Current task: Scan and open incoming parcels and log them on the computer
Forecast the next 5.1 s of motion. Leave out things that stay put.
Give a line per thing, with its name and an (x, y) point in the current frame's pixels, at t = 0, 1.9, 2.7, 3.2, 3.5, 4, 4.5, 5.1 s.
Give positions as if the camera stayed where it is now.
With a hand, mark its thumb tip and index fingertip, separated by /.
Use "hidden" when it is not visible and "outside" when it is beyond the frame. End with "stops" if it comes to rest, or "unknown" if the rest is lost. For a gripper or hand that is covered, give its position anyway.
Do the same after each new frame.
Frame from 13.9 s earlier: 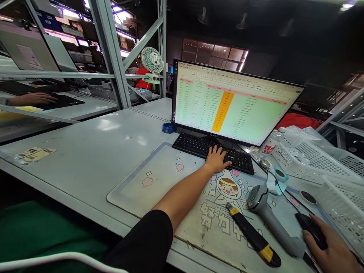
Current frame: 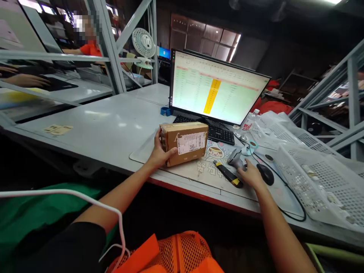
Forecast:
brown cardboard parcel: (184, 143) (167, 145) (175, 152) (168, 151) (171, 151) (171, 146) (184, 151) (177, 158)
black and yellow utility knife: (228, 174) (228, 174) (223, 171) (211, 159) (211, 168) (214, 163) (216, 168) (219, 172)
left hand: (176, 147)/(159, 127) (158, 154)/(148, 135) (153, 166)/(156, 138) (157, 164)/(159, 148) (157, 164)/(159, 150) (165, 171)/(142, 144) (160, 157)/(148, 132) (161, 168)/(164, 158)
right hand: (239, 168)/(244, 160) (213, 139)/(217, 133) (216, 158)/(215, 153) (203, 143)/(197, 140) (201, 147)/(198, 148) (209, 154)/(210, 164) (210, 157)/(207, 161) (214, 152)/(209, 147)

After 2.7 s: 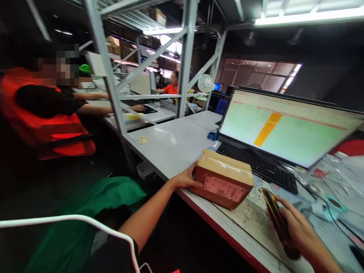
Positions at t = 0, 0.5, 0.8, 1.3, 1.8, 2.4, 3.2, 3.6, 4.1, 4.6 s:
brown cardboard parcel: (223, 179) (214, 174) (216, 175) (218, 170) (233, 180) (223, 185) (234, 187) (230, 191) (231, 189) (228, 182)
black and yellow utility knife: (280, 223) (264, 200) (264, 212) (268, 208) (272, 215) (278, 225) (305, 209) hidden hidden hidden
left hand: (202, 187)/(205, 159) (204, 185)/(205, 169) (203, 185)/(204, 171) (209, 195)/(192, 161) (210, 180)/(200, 152) (208, 191)/(208, 180) (217, 194)/(217, 166) (213, 194)/(213, 163) (216, 193)/(217, 167) (214, 185)/(217, 161)
right hand: (273, 201)/(269, 194) (258, 178)/(248, 171) (256, 182)/(249, 181) (266, 195)/(264, 207) (267, 199)/(260, 201) (274, 195)/(264, 184) (292, 200)/(281, 184) (227, 173)/(216, 166) (227, 178)/(219, 165) (306, 222)/(287, 204)

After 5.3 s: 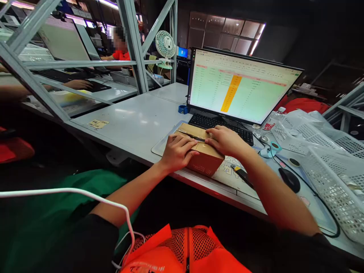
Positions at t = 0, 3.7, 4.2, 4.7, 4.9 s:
grey handheld barcode scanner: hidden (252, 162) (268, 158) (256, 133) (233, 135)
white beauty product box: hidden (189, 140) (190, 144) (216, 162) (217, 167)
left hand: (198, 151)/(198, 144) (176, 150)/(170, 136) (178, 156)/(177, 144) (198, 165)/(206, 167) (198, 167)/(208, 170)
right hand: (206, 139)/(206, 134) (244, 160)/(255, 154) (257, 163)/(261, 165) (245, 143)/(250, 144) (229, 146)/(231, 144)

